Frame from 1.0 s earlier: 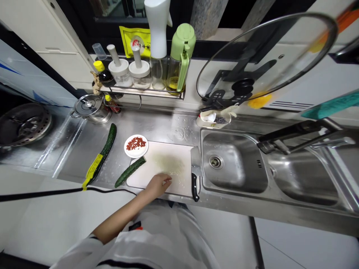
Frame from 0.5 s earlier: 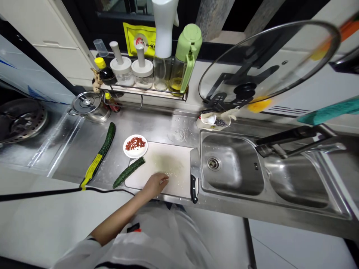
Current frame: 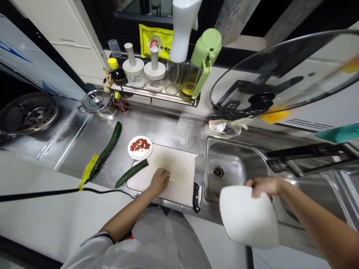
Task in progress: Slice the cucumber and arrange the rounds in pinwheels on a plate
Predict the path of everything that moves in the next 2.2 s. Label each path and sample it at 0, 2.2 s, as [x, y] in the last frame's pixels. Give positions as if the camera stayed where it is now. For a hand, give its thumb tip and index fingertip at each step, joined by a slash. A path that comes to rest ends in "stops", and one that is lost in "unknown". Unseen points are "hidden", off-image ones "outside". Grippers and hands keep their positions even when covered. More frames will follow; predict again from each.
white square plate: [248, 217] [182, 139]
right hand: [256, 175]/[254, 174] [188, 148]/[197, 143]

